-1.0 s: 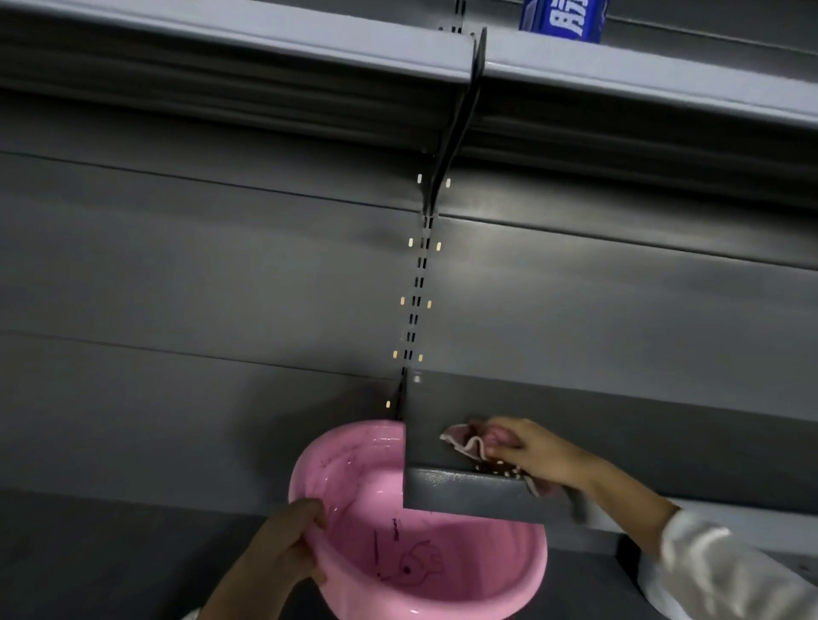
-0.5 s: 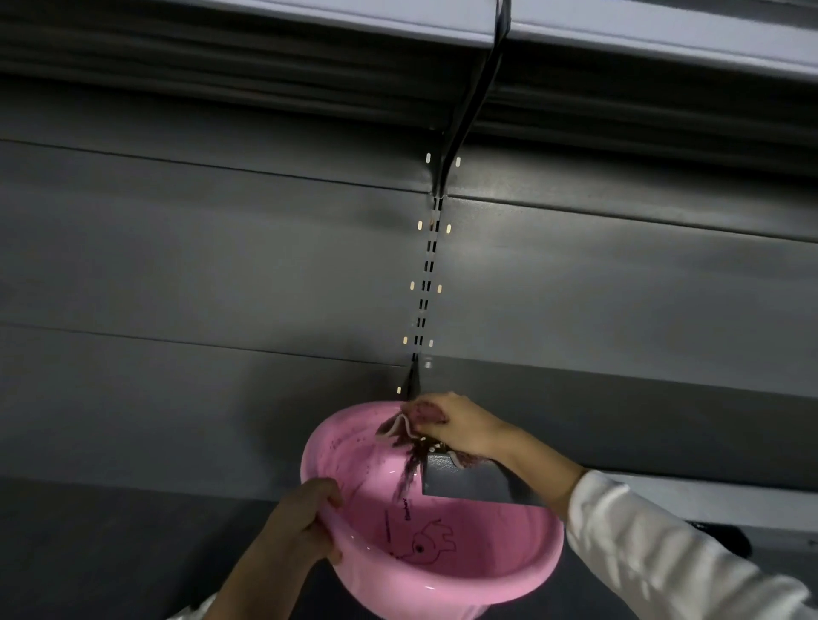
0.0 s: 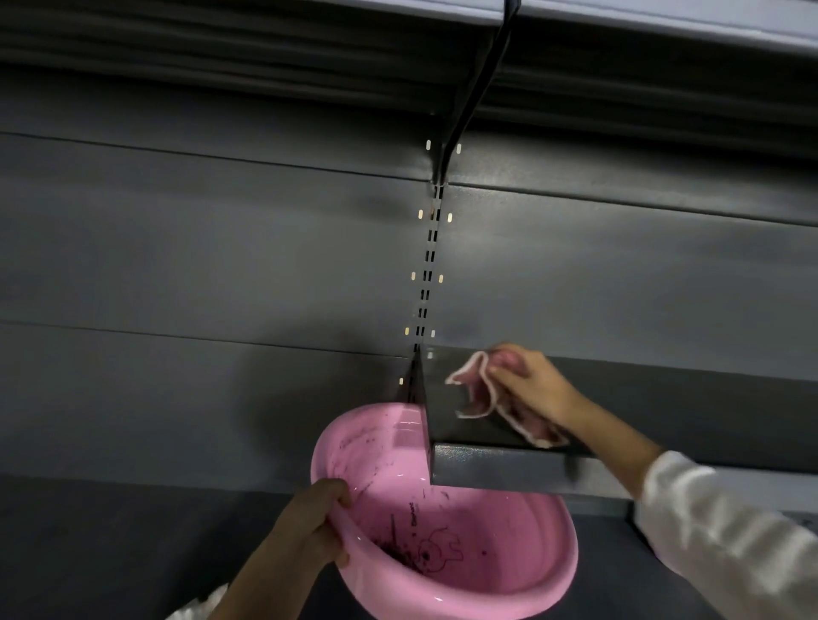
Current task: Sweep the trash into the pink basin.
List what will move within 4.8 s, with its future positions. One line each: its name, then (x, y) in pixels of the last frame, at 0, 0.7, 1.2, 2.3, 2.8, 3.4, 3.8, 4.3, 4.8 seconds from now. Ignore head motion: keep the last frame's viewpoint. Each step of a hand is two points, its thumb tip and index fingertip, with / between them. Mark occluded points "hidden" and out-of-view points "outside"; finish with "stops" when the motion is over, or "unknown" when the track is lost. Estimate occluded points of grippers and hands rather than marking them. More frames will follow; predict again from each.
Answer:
pink plastic basin: (442, 515) (440, 507) (469, 518) (454, 513) (464, 512) (465, 512) (465, 516) (419, 517) (366, 555)
pink cleaning cloth: (501, 396) (390, 422) (507, 412) (389, 444) (654, 419) (443, 401) (504, 415) (377, 422) (337, 508)
pile of dark debris: (399, 556) (397, 549) (419, 563) (401, 558) (408, 556) (408, 555) (407, 564) (364, 572) (332, 603)
left hand: (351, 515)/(358, 492) (352, 497)/(364, 479) (379, 508)/(387, 485) (362, 513)/(371, 524) (374, 508)/(399, 499) (379, 506)/(400, 485) (377, 510)/(391, 487) (332, 543)/(351, 523) (283, 571)/(289, 558)
right hand: (486, 366)/(480, 358) (385, 397)/(380, 388) (499, 399)/(495, 392) (381, 423)/(378, 413) (643, 399)/(646, 404) (438, 379)/(427, 373) (492, 404)/(492, 412) (362, 394)/(354, 391) (313, 467)/(314, 468)

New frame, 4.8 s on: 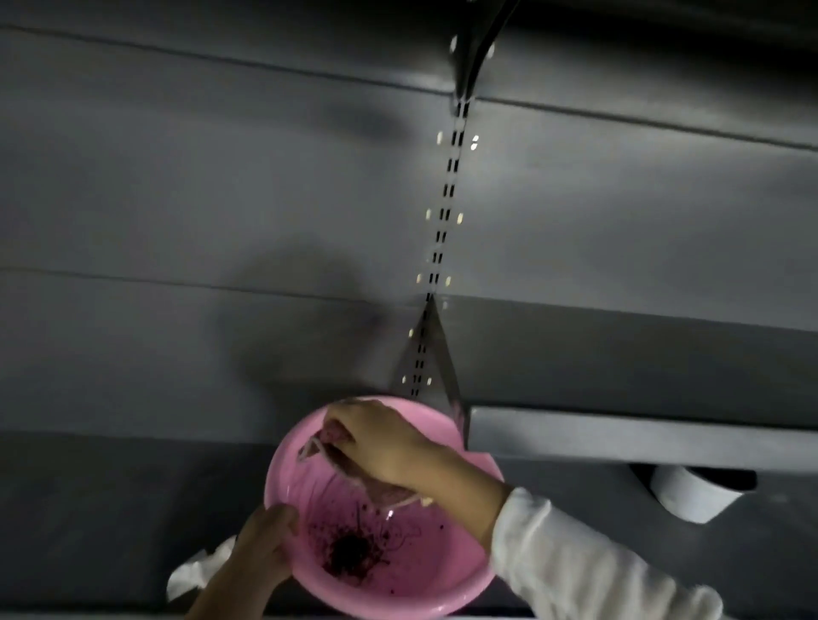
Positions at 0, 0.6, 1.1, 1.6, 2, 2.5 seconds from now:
pink plastic basin: (385, 509) (372, 509) (366, 507) stops
pink cleaning cloth: (358, 469) (415, 502) (407, 508) (384, 520) (380, 531) (383, 533)
left hand: (297, 525)/(303, 512) (284, 536)/(295, 515) (283, 526)/(290, 505) (300, 493)/(309, 455) (302, 496)/(313, 467) (306, 511)/(306, 464)
right hand: (329, 425)/(329, 426) (388, 456)/(389, 458) (392, 460)/(399, 459) (383, 486)/(386, 473) (373, 535)/(390, 476) (389, 497)/(397, 477)

